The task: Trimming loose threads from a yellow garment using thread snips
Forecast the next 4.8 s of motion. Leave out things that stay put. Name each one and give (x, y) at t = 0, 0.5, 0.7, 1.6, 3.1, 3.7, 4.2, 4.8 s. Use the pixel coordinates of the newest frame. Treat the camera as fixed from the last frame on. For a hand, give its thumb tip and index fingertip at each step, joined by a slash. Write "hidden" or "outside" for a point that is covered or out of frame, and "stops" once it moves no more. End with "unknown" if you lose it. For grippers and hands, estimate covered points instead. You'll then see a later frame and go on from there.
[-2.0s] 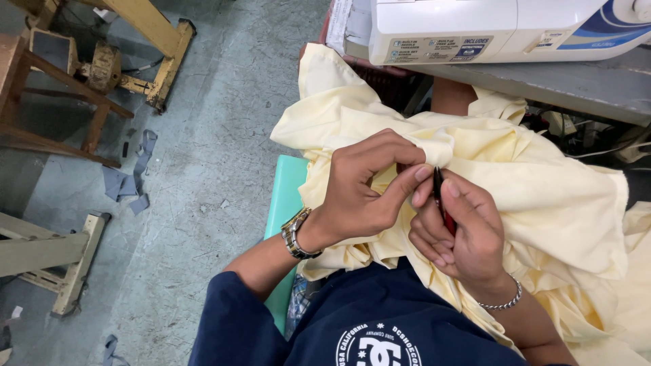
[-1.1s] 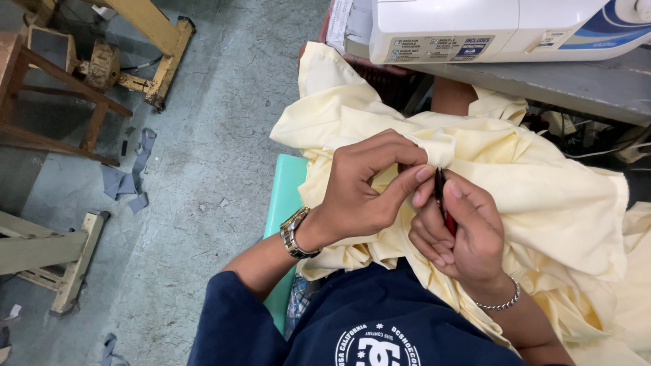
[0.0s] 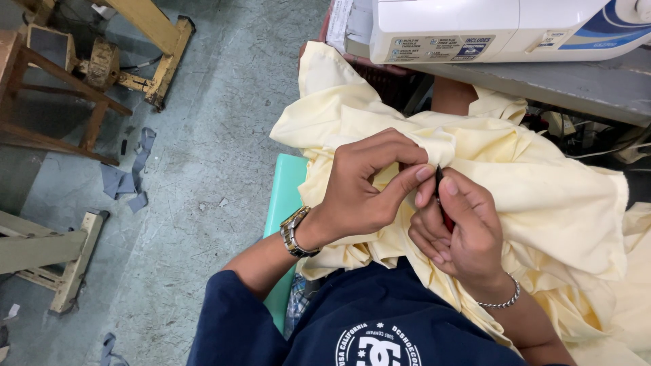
right hand: (448, 182)/(422, 205) (461, 186)/(419, 201) (457, 189)/(414, 201) (456, 188)/(412, 198) (448, 187)/(409, 197) (445, 187)/(409, 197) (438, 181)/(410, 199) (445, 186)/(405, 196)

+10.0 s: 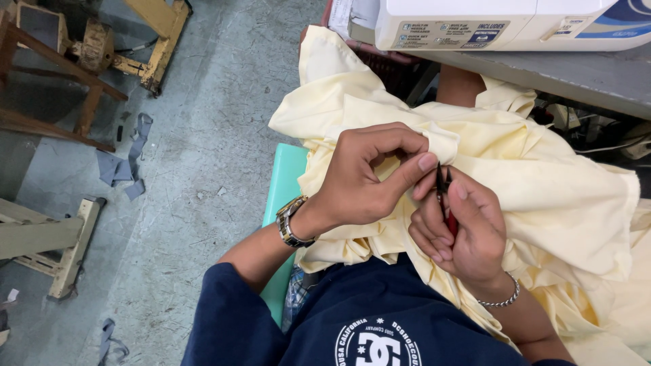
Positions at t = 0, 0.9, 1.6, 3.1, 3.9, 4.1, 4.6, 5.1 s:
right hand: (458, 182)/(415, 193) (454, 175)/(420, 193) (458, 181)/(418, 196) (451, 175)/(414, 189) (450, 172)/(417, 190) (448, 172)/(417, 192) (462, 174)/(423, 189) (460, 179)/(418, 190)

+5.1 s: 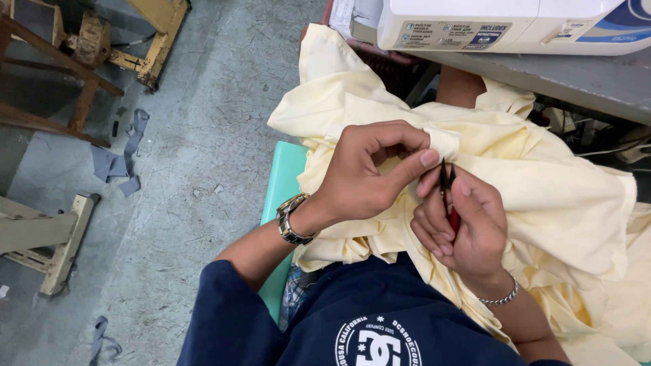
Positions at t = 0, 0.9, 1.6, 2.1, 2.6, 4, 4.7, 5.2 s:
red and black thread snips: (450, 196) (447, 194) (444, 192) (453, 208) (454, 211) (446, 204) (448, 203) (443, 200)
left hand: (437, 158)/(441, 164) (437, 156)/(440, 160) (437, 157)/(441, 164) (444, 166)/(448, 172) (445, 170)/(448, 173) (437, 162)/(438, 174) (437, 159)/(441, 168) (436, 155)/(443, 162)
right hand: (461, 179)/(420, 190) (457, 179)/(416, 187) (455, 171)/(420, 190) (468, 192)/(420, 202) (468, 198)/(416, 204) (455, 185)/(416, 202) (459, 188)/(415, 195) (449, 180)/(415, 196)

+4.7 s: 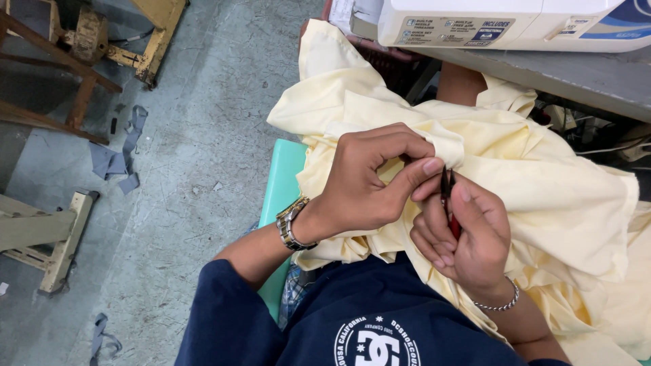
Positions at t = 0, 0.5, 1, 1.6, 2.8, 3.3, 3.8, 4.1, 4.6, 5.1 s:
red and black thread snips: (449, 202) (443, 200) (464, 203) (455, 208) (453, 207) (452, 206) stops
right hand: (460, 187)/(415, 194) (450, 179)/(415, 195) (488, 188)/(428, 200) (472, 193)/(416, 204) (467, 193)/(417, 208) (465, 188)/(420, 200) (456, 183)/(421, 200) (456, 182)/(421, 205) (464, 188)/(419, 202) (457, 184)/(418, 197)

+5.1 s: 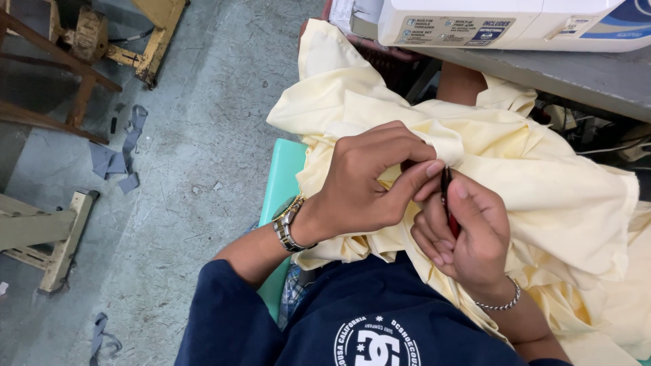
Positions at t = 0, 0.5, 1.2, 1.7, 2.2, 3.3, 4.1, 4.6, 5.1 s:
pale yellow garment: (492, 167) (492, 167) (491, 166) (491, 166) (490, 166) (489, 166) (513, 152) (484, 162) (498, 165)
red and black thread snips: (449, 202) (444, 199) (453, 207) (452, 205) (446, 202) (445, 203) (473, 198) (520, 193) (530, 231)
left hand: (436, 159)/(445, 165) (433, 156)/(440, 165) (439, 162)/(442, 173) (437, 159)/(442, 167) (435, 157)/(445, 163) (436, 162)/(442, 173) (439, 150)/(433, 152) (448, 194)/(429, 204) (462, 186)/(458, 192)
right hand: (457, 184)/(418, 196) (454, 179)/(418, 199) (467, 195)/(417, 202) (463, 191)/(417, 197) (454, 186)/(419, 198) (456, 186)/(415, 202) (448, 173)/(452, 171) (483, 181)/(481, 201) (482, 197)/(492, 197)

